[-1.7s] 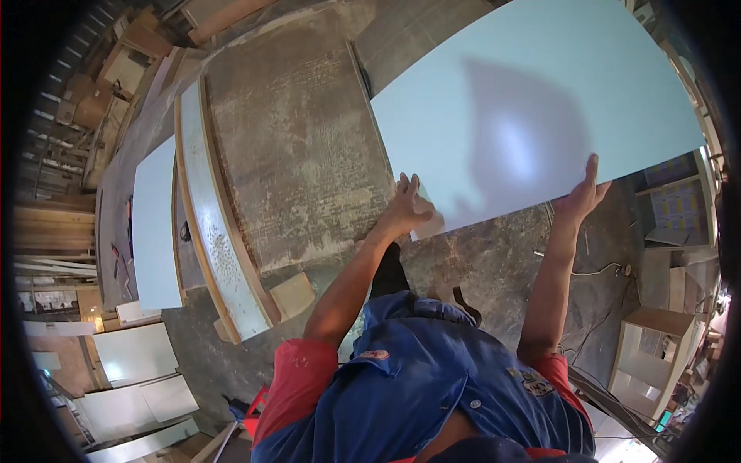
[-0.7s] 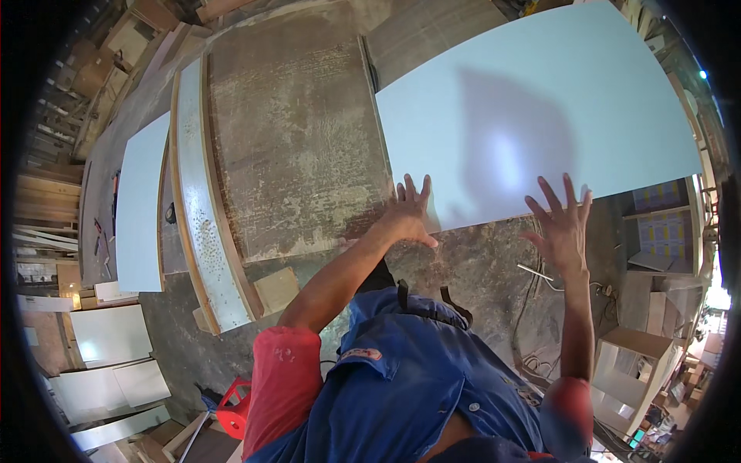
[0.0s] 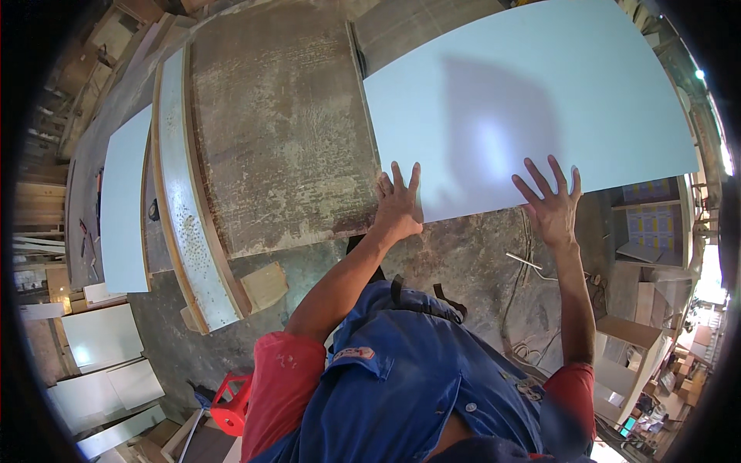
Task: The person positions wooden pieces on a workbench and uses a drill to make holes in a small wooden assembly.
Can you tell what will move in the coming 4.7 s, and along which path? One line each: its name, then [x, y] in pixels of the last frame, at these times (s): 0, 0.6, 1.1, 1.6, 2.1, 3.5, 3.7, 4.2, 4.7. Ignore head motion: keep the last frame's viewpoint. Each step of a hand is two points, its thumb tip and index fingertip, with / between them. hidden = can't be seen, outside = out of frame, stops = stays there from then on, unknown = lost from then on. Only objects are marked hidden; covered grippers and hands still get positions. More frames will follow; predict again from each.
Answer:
large white laminated wooden panel: [527, 106] [524, 99] [532, 93] [530, 89] [531, 84] [517, 67] [515, 60] [504, 47] [499, 45]
left hand: [415, 220]/[416, 161] [415, 213]/[413, 152] [413, 212]/[408, 151] [408, 203]/[404, 142] [405, 197]/[395, 148] [400, 173]/[390, 139] [399, 167]/[388, 133] [396, 152]/[386, 120] [400, 160]/[389, 133]
right hand: [528, 201]/[516, 175] [522, 189]/[513, 162] [507, 191]/[508, 161] [505, 178]/[504, 152] [483, 179]/[480, 155] [465, 153]/[464, 128] [462, 145]/[462, 121] [458, 126]/[456, 104] [457, 140]/[454, 114]

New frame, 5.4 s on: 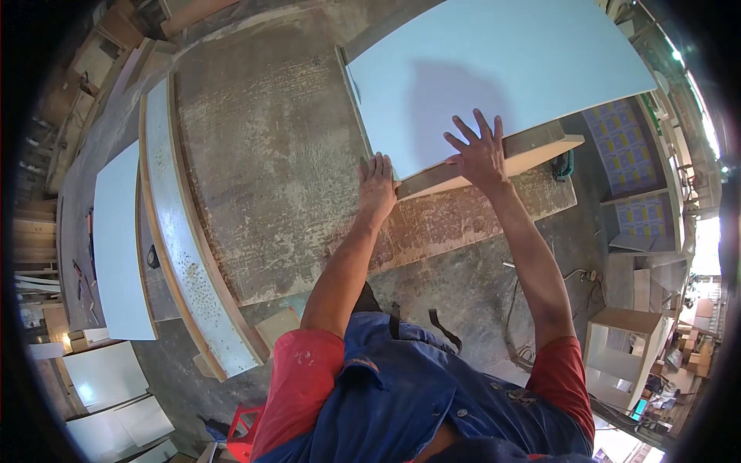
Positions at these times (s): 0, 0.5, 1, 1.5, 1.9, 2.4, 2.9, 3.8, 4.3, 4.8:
large white laminated wooden panel: [496, 67] [484, 52] [483, 52] [477, 48] [476, 51] [479, 53] [484, 45] [492, 44] [486, 36] [479, 32]
left hand: [396, 177]/[385, 154] [392, 163]/[382, 141] [407, 167]/[410, 136] [402, 161]/[408, 128] [418, 154]/[414, 127] [442, 169]/[416, 154] [440, 135]/[397, 145] [428, 126]/[389, 135] [427, 115]/[389, 127] [427, 108]/[394, 116]
right hand: [450, 156]/[448, 132] [445, 143]/[441, 119] [436, 150]/[429, 125] [434, 140]/[427, 118] [436, 137]/[430, 114] [604, 50]/[607, 57] [589, 49]/[590, 50] [582, 39]/[586, 42] [575, 33]/[582, 32] [571, 27]/[578, 28]

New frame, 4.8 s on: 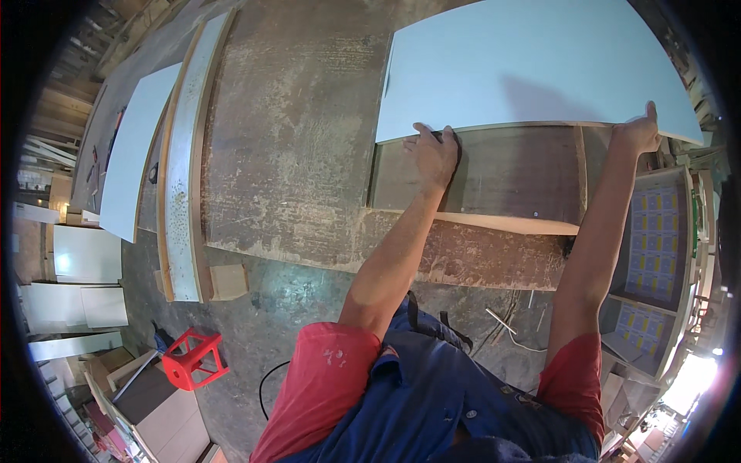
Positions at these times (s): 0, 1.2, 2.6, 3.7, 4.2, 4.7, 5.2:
large white laminated wooden panel: [535, 63] [523, 37] [599, 68] [602, 393] [586, 413] [503, 294] [425, 348]
left hand: [448, 126]/[413, 121] [450, 91]/[416, 91] [531, 149]/[509, 104] outside unknown
right hand: [646, 98]/[654, 104] [633, 63]/[636, 70] [708, 149]/[704, 144] [495, 385]/[502, 382] [468, 392]/[475, 388] [458, 358]/[458, 343] [440, 365]/[438, 345]

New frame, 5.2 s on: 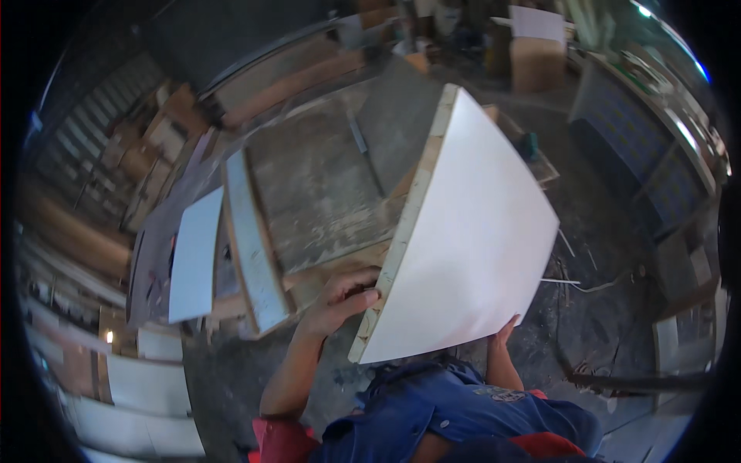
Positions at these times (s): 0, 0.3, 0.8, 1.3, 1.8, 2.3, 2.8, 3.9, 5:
large white laminated wooden panel: [463, 237] [409, 217] [211, 310] [193, 449] [202, 444] [202, 387] [206, 345] [202, 322] [202, 322]
white panel with wood-grain back: [196, 257] [196, 257] [196, 257] [196, 257] [196, 257] [196, 257] [196, 257] [200, 263] [177, 253]
left hand: [379, 281]/[393, 274] [304, 319]/[307, 310] [217, 410]/[217, 396] outside outside [189, 399]/[191, 401] [204, 349]/[203, 354] [188, 315]/[192, 313] [183, 310]/[187, 312]
right hand: [518, 310]/[506, 298] [533, 285]/[522, 270] [368, 164]/[359, 152] [178, 324]/[182, 329] [227, 363]/[231, 369] [208, 318]/[212, 322] [213, 306]/[218, 303] [240, 300]/[249, 294] [170, 262]/[176, 257]

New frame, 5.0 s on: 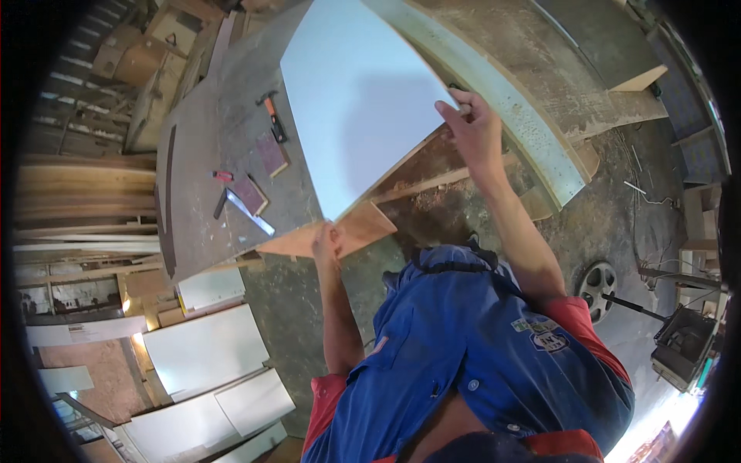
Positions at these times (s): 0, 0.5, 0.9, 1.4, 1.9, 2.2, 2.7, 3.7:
white panel with wood-grain back: [353, 104] [349, 84] [357, 104] [386, 106] [341, 189] [341, 190] [377, 98] [407, 83]
left hand: [329, 221]/[334, 223] [434, 240]/[441, 231] [423, 224]/[423, 216] [364, 171]/[359, 154] [246, 145]/[259, 132] [249, 174]/[251, 152] [329, 153]/[339, 144] [313, 148]/[324, 107]
right hand: [445, 101]/[447, 95] [462, 207]/[468, 198] [463, 202]/[476, 171] [461, 223]/[469, 202] [459, 227]/[447, 225] [460, 212]/[457, 211] [464, 128]/[489, 104] [533, 142]/[534, 159]

